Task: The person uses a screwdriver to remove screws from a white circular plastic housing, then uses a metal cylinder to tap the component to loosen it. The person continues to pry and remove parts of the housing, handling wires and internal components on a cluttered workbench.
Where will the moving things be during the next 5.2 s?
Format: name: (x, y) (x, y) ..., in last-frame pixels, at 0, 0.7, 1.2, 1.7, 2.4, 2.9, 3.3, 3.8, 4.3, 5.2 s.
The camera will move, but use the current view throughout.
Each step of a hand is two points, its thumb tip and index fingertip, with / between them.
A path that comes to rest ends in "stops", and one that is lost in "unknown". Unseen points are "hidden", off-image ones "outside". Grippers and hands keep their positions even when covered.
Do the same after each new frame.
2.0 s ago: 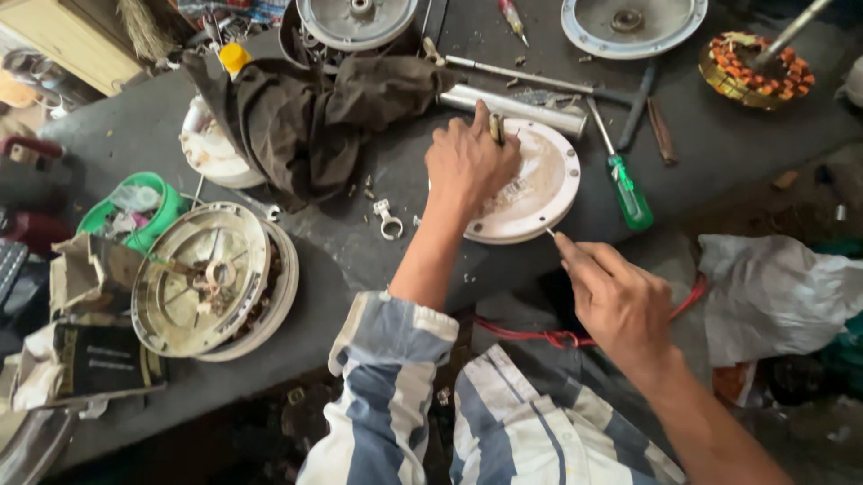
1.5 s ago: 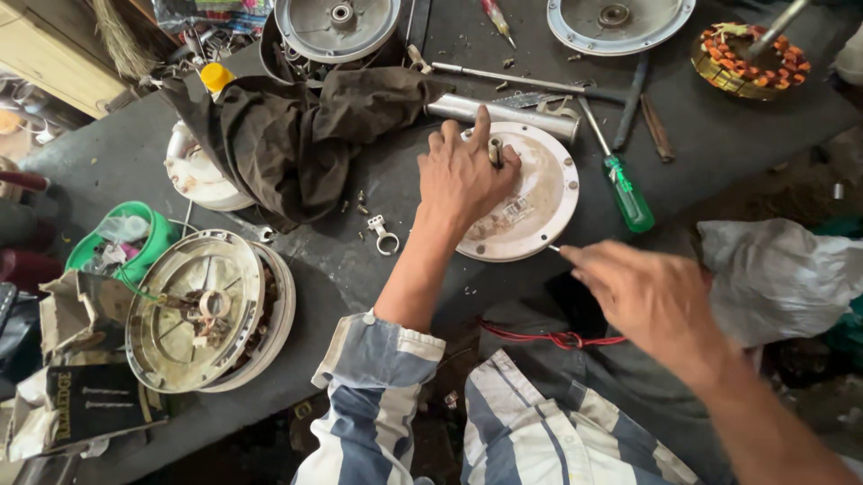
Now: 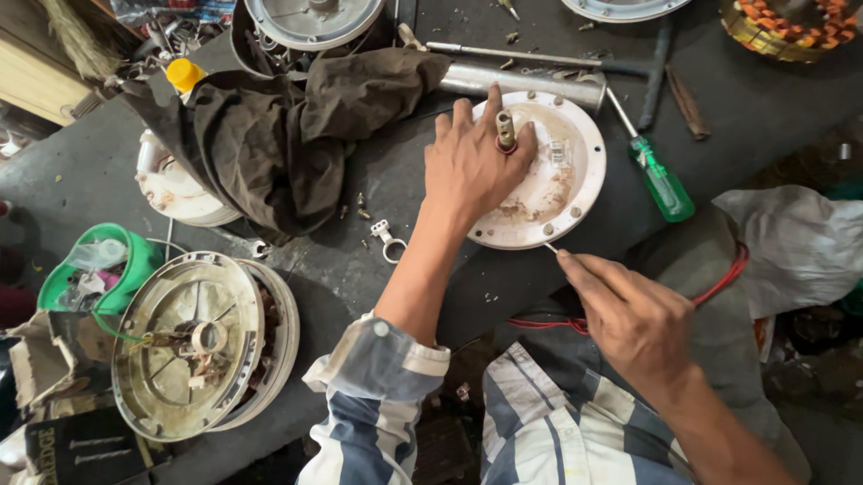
white round fan motor housing with shaft: (530, 171) (531, 165) (534, 164) (535, 169) (533, 163) (534, 164) (535, 163) (538, 157) stops
yellow-handled screwdriver: (554, 251) (562, 250) (556, 246) (564, 245) (574, 243) (580, 241) (571, 236) (587, 223) (579, 224) (564, 225)
left hand: (532, 131)/(493, 84) (550, 126)/(490, 83) (550, 131)/(495, 84) (549, 136)/(489, 89) (549, 136)/(493, 76) (545, 138)/(494, 86) (546, 132)/(494, 82) (545, 132)/(490, 85) (546, 123)/(489, 82) (542, 121)/(494, 69)
right hand: (578, 279)/(564, 252) (587, 288)/(573, 254) (582, 277)/(566, 250) (568, 270)/(568, 253) (593, 274)/(590, 247) (599, 270)/(596, 243) (595, 268)/(585, 242) (603, 256)/(594, 227) (606, 222)/(603, 201) (583, 250)/(576, 228)

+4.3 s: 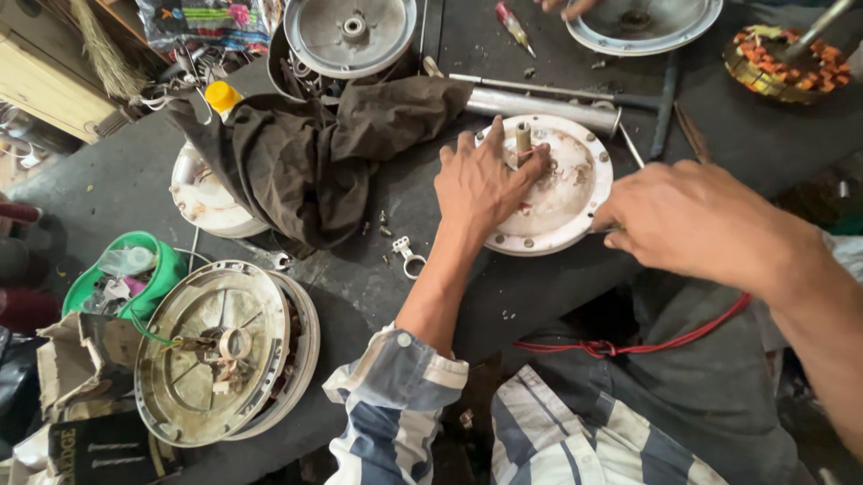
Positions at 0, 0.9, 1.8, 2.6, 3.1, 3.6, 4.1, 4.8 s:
yellow-handled screwdriver: (580, 247) (567, 249) (574, 257) (571, 250) (566, 253) (619, 256) (577, 255) (578, 251)
left hand: (549, 155)/(496, 116) (545, 153)/(501, 105) (554, 149)/(514, 111) (553, 147)/(513, 111) (548, 149)/(512, 113) (557, 151)/(496, 109) (554, 153)/(498, 100) (553, 144)/(493, 107)
right hand: (606, 247)/(603, 227) (585, 273)/(578, 251) (595, 286)/(593, 265) (587, 277)/(580, 253) (583, 282)/(577, 260) (593, 266)/(599, 248) (593, 283)/(591, 256) (613, 232)/(619, 220)

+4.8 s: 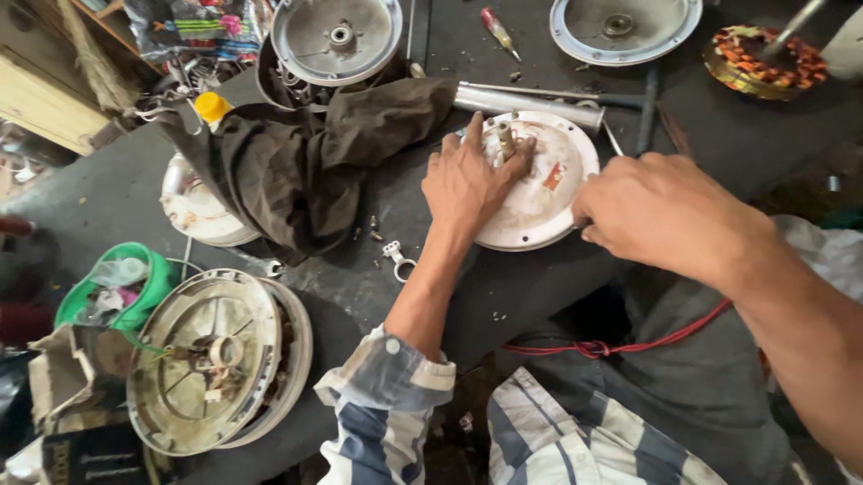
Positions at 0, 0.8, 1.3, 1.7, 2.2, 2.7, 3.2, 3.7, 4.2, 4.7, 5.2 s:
white round fan motor housing with shaft: (529, 179) (530, 182) (524, 188) (534, 189) (533, 182) (531, 173) (564, 171) (561, 169) (582, 172) (605, 174) (634, 178)
yellow-handled screwdriver: (562, 254) (563, 249) (647, 266) (670, 114) (649, 94) (621, 68) (631, 80) (629, 76) (658, 106) (821, 27) (743, 136)
left hand: (535, 148)/(476, 113) (536, 159)/(479, 107) (531, 169)/(488, 92) (536, 198)/(509, 90) (521, 174)/(470, 103) (497, 149)/(472, 86) (523, 179)/(506, 72) (555, 193)/(494, 68) (602, 230)/(507, 80) (649, 232)/(520, 95) (693, 241)/(567, 94)
right hand: (596, 234)/(602, 222) (576, 269)/(570, 250) (629, 272)/(624, 240) (682, 146)/(668, 129) (572, 120)/(556, 87) (561, 151)/(552, 126) (621, 106)/(612, 129) (668, 60)/(603, 104) (670, 137)/(681, 102) outside (754, 148)/(810, 66)

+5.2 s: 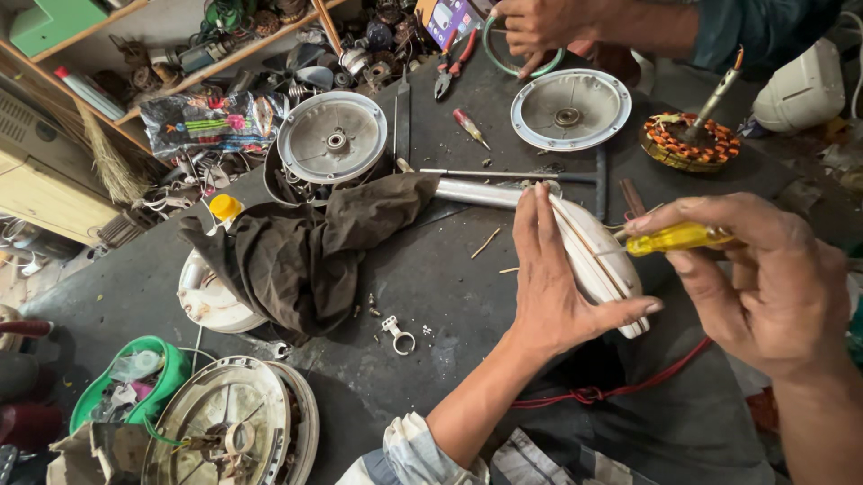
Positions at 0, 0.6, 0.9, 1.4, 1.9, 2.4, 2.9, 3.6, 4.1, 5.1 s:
yellow-handled screwdriver: (663, 242) (607, 259) (608, 243) (609, 215) (610, 188) (616, 167) (599, 191) (636, 228) (638, 240) (640, 263)
left hand: (654, 313)/(533, 196) (642, 302)/(601, 222) (653, 298)/(540, 194) (657, 298)/(546, 195) (613, 223)/(611, 193) (613, 206)/(626, 198) (612, 207)/(615, 208) (596, 229)/(604, 158) (595, 227)/(603, 154) (593, 217)/(601, 159)
right hand: (674, 250)/(699, 195) (616, 309)/(580, 261) (601, 270)/(609, 227) (614, 275)/(619, 229) (593, 212)/(595, 163) (598, 91)/(587, 55) (553, 127)/(504, 154) (712, 165)/(679, 169) (672, 228)/(649, 244) (725, 247)/(715, 241)

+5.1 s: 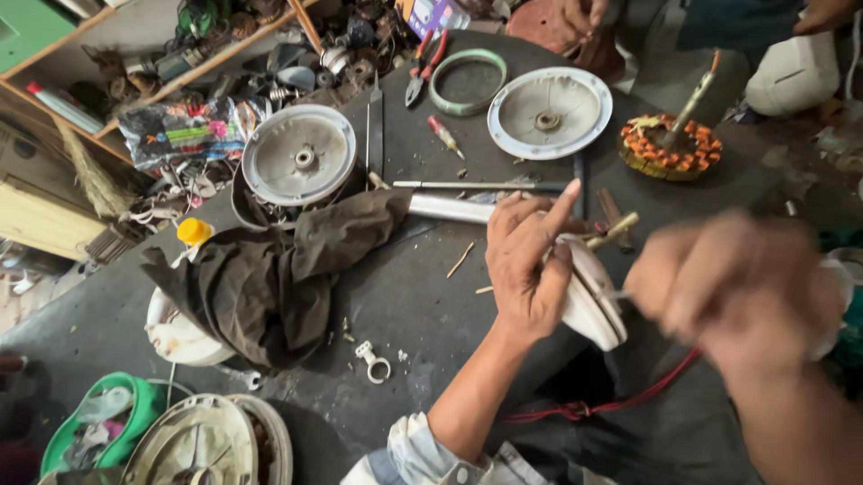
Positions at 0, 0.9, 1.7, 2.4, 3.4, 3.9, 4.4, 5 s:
white round fan motor housing with shaft: (583, 286) (526, 271) (532, 295) (500, 303) (520, 302) (538, 284) (548, 284) (561, 272)
yellow-handled screwdriver: (620, 294) hidden (652, 214) stops
shiny metal cylinder: (471, 210) (471, 210) (471, 210) (466, 207) (642, 261) (665, 261) (660, 272) outside
left hand: (569, 244)/(573, 183) (503, 241)/(469, 166) (530, 376)/(501, 215) (498, 365)/(417, 236) (523, 361)/(445, 224) (541, 322)/(478, 190) (557, 318)/(489, 181) (570, 306)/(504, 169)
right hand: (708, 284)/(697, 280) (631, 232)/(622, 219) (597, 300)/(591, 266) (491, 222)/(475, 195) (679, 297)/(660, 249) (699, 305)/(676, 253) (696, 309)/(666, 255) (823, 244)/(809, 210)

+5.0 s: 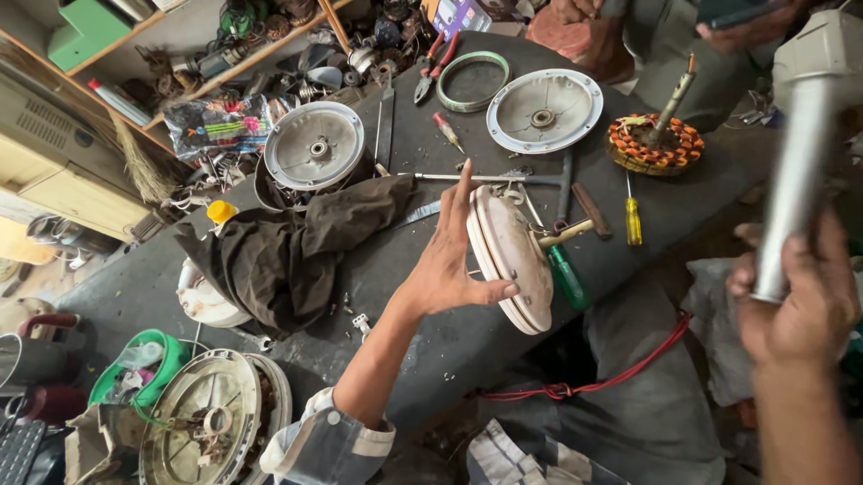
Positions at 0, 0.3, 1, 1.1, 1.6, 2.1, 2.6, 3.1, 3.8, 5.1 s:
shiny metal cylinder: (796, 189) (608, 261) (785, 192) (617, 253) (622, 259) (635, 274) (630, 270) (626, 284) (755, 232) (673, 251)
left hand: (515, 291)/(463, 164) (512, 289)/(459, 163) (519, 293)/(470, 161) (521, 294)/(478, 161) (528, 295)/(482, 158) (540, 302)/(499, 163) (541, 297)/(508, 157) (535, 296)/(496, 159) (534, 298)/(495, 162) (506, 238)/(500, 162)
right hand: (777, 244)/(772, 210) (641, 293)/(631, 249) (758, 256)/(760, 211) (683, 285)/(680, 236) (647, 303)/(642, 254) (658, 318)/(660, 264) (647, 316)/(647, 267) (639, 331)/(643, 277) (752, 288)/(767, 235) (694, 296)/(686, 242)

